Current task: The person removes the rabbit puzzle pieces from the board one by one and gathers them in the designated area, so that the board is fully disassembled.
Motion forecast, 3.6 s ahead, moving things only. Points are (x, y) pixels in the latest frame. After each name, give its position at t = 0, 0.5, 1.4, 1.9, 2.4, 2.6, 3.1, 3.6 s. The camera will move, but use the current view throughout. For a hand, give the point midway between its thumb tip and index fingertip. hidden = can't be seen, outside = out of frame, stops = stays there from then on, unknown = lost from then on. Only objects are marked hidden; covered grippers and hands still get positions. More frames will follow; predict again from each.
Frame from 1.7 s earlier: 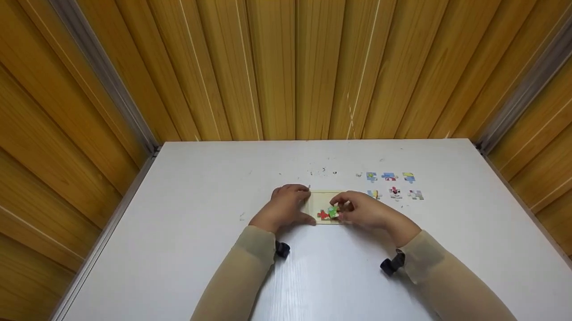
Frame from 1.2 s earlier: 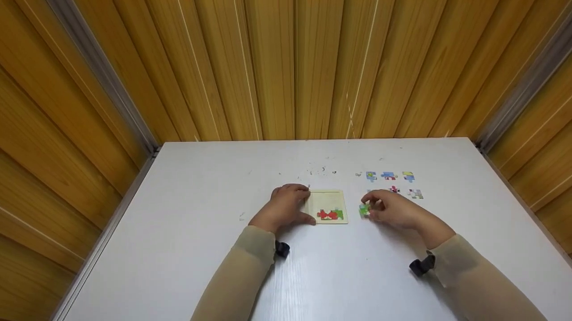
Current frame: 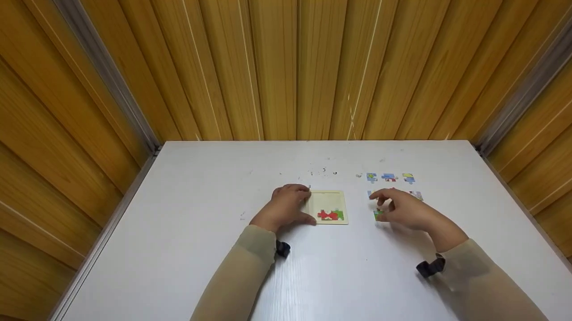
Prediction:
right hand: (377, 212) (353, 204) (331, 211) (331, 216) (330, 218) (330, 219) (330, 219) (336, 216)

